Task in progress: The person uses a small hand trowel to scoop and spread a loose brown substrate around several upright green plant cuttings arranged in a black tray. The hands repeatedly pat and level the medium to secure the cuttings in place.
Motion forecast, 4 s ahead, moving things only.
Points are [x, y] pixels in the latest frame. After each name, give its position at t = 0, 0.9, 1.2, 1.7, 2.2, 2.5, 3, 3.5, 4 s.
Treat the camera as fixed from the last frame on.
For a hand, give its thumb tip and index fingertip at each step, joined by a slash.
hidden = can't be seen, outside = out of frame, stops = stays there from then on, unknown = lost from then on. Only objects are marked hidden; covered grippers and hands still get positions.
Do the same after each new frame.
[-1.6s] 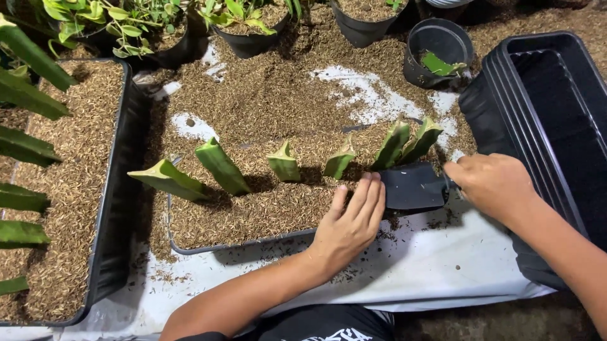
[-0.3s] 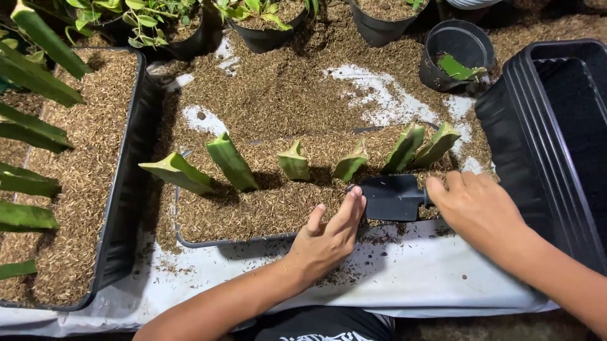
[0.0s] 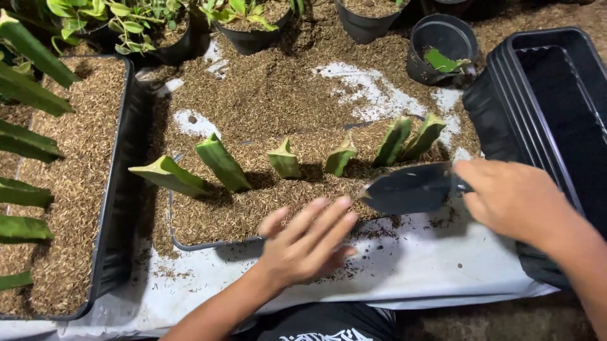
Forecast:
black hand trowel: [425, 187] [442, 180] [535, 142] [469, 182] [474, 143] [460, 173] [449, 139] [392, 166] [382, 151]
black tray with green cuttings in brown substrate: [300, 189] [300, 189] [300, 189] [304, 191] [302, 194] [290, 216] [286, 221] stops
left hand: [357, 251]/[354, 213] [156, 191]/[170, 183] [156, 200]/[173, 194] [148, 204]/[173, 198] [132, 206]/[164, 189] [112, 225]/[151, 211] [120, 169]/[147, 159] [173, 137]/[194, 134] [185, 141]/[201, 143]
right hand: [474, 193]/[472, 184] [477, 185]/[461, 169] [511, 195]/[505, 183] [468, 210]/[464, 206] [455, 183]/[451, 177] [445, 215]/[439, 207] [476, 171]/[473, 171] [441, 171]/[439, 173] [430, 166]/[424, 165]

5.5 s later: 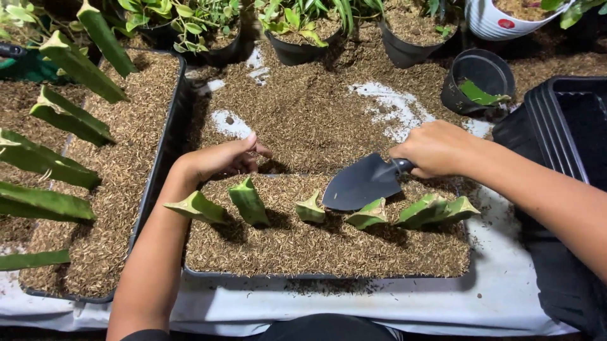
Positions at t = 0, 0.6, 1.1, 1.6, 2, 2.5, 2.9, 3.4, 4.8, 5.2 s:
black hand trowel: [368, 181] [360, 186] [307, 175] [302, 181] [306, 170] [271, 177] [274, 180] [289, 180] [338, 183] [360, 179]
left hand: [253, 126]/[270, 152] [240, 120]/[270, 159] [275, 169]/[272, 171] [283, 206]/[271, 180] [283, 169]/[268, 166] [251, 187]/[238, 179] [252, 190]/[247, 178] [224, 132]/[241, 133] [215, 126]/[248, 153] [217, 128]/[249, 155]
right hand: [416, 167]/[411, 165] [395, 164]/[391, 167] [336, 141]/[337, 145] [324, 147]/[327, 147] [336, 140]/[333, 137] [310, 157]/[297, 159] [319, 164]/[301, 166] [322, 187]/[297, 178] [381, 186]/[356, 180] [405, 183]/[379, 177]

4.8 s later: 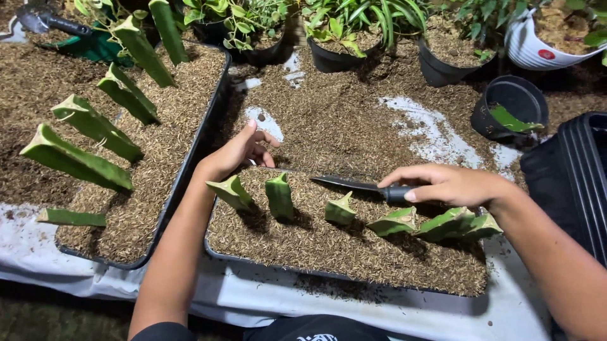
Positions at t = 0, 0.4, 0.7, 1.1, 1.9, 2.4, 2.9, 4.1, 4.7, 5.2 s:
black hand trowel: [363, 187] [385, 186] [387, 195] [399, 185] [406, 124] [457, 145] [430, 153] [352, 145] [318, 180] [331, 146]
right hand: [407, 195]/[381, 186] [430, 196]/[404, 187] [429, 206]/[401, 194] [445, 195]/[417, 183] [432, 129]/[428, 129] [495, 139]/[494, 144] [463, 150]/[464, 155] [397, 141]/[373, 137] [338, 156]/[346, 146] [356, 133]/[358, 126]

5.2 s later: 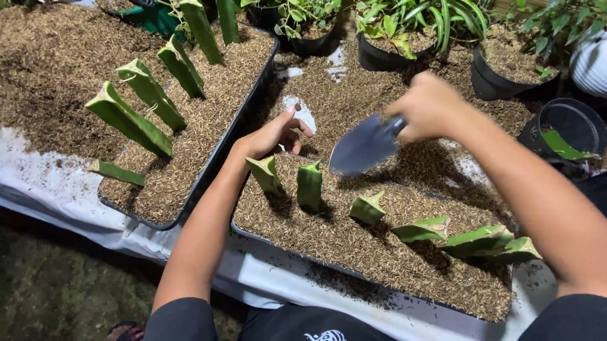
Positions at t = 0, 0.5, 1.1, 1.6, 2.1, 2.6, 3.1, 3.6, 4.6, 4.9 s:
black hand trowel: [368, 143] [499, 173] [455, 150] [357, 146] [327, 120] [310, 162] [319, 153] [318, 164] [493, 149] [446, 144]
left hand: [292, 106]/[312, 136] [294, 102]/[314, 137] [293, 104]/[312, 136] [294, 107]/[312, 136] [298, 106]/[313, 133] [292, 106]/[309, 135] [287, 105]/[309, 128] [276, 100]/[302, 110] [292, 102]/[314, 132] [294, 102]/[314, 131]
right hand: [397, 133]/[399, 127] [549, 192]/[540, 188] [486, 165]/[486, 169] [400, 154]/[395, 153] [377, 119]/[376, 108] [338, 140]/[331, 134] [356, 141]/[348, 137] [361, 182]/[349, 174] [532, 166]/[518, 165] [482, 157]/[469, 148]

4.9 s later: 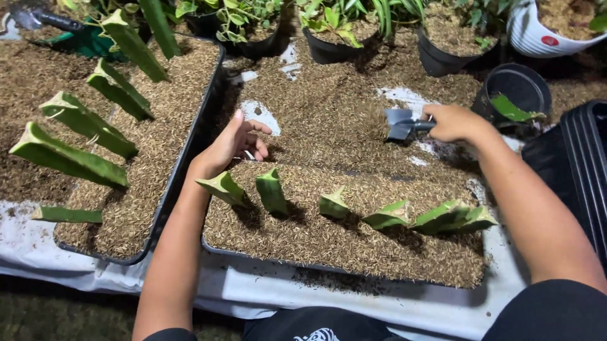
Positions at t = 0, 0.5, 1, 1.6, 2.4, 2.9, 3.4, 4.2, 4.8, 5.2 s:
black hand trowel: [404, 125] [442, 160] [401, 182] [392, 160] [400, 154] [401, 159] [401, 110] [370, 156] [354, 176] [347, 181]
left hand: [241, 110]/[271, 135] [242, 112]/[272, 137] [241, 113]/[270, 138] [241, 112]/[269, 137] [240, 112]/[270, 136] [240, 110]/[271, 136] [234, 106]/[269, 134] [253, 110]/[289, 136] [258, 114]/[289, 136] [256, 115]/[289, 134]
right hand: [438, 132]/[425, 125] [486, 180]/[471, 168] [445, 200]/[429, 177] [439, 145]/[425, 150] [434, 173]/[435, 179] [439, 174]/[430, 176] [429, 116]/[429, 116] [412, 156]/[408, 153] [392, 177]/[394, 176] [388, 183]/[394, 192]

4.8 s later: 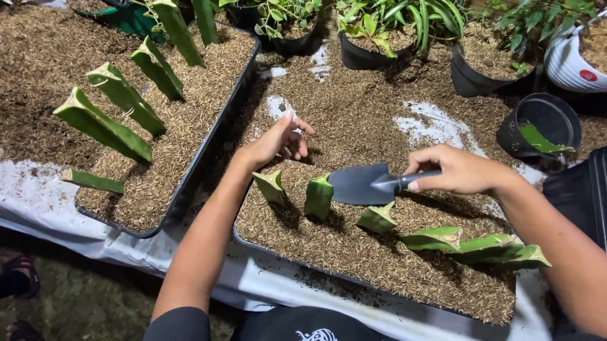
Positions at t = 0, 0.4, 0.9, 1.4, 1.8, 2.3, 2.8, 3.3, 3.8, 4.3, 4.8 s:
black hand trowel: [374, 184] [366, 187] [352, 187] [403, 133] [436, 129] [435, 137] [507, 198] [455, 216] [437, 203] [462, 148] [443, 157]
left hand: [288, 109]/[314, 135] [287, 110]/[314, 133] [284, 107]/[310, 122] [278, 108]/[306, 118] [282, 108]/[309, 121] [289, 109]/[313, 129] [291, 111]/[314, 135] [294, 111]/[314, 144] stops
right hand: [412, 189]/[414, 189] [407, 195]/[412, 205] [390, 193]/[379, 188] [441, 149]/[438, 142] [465, 135]/[467, 134] [462, 153]/[462, 145] [556, 222]/[557, 206] [496, 224]/[510, 229] [477, 210]/[483, 213] [490, 160]/[492, 157] [479, 168]/[478, 167]

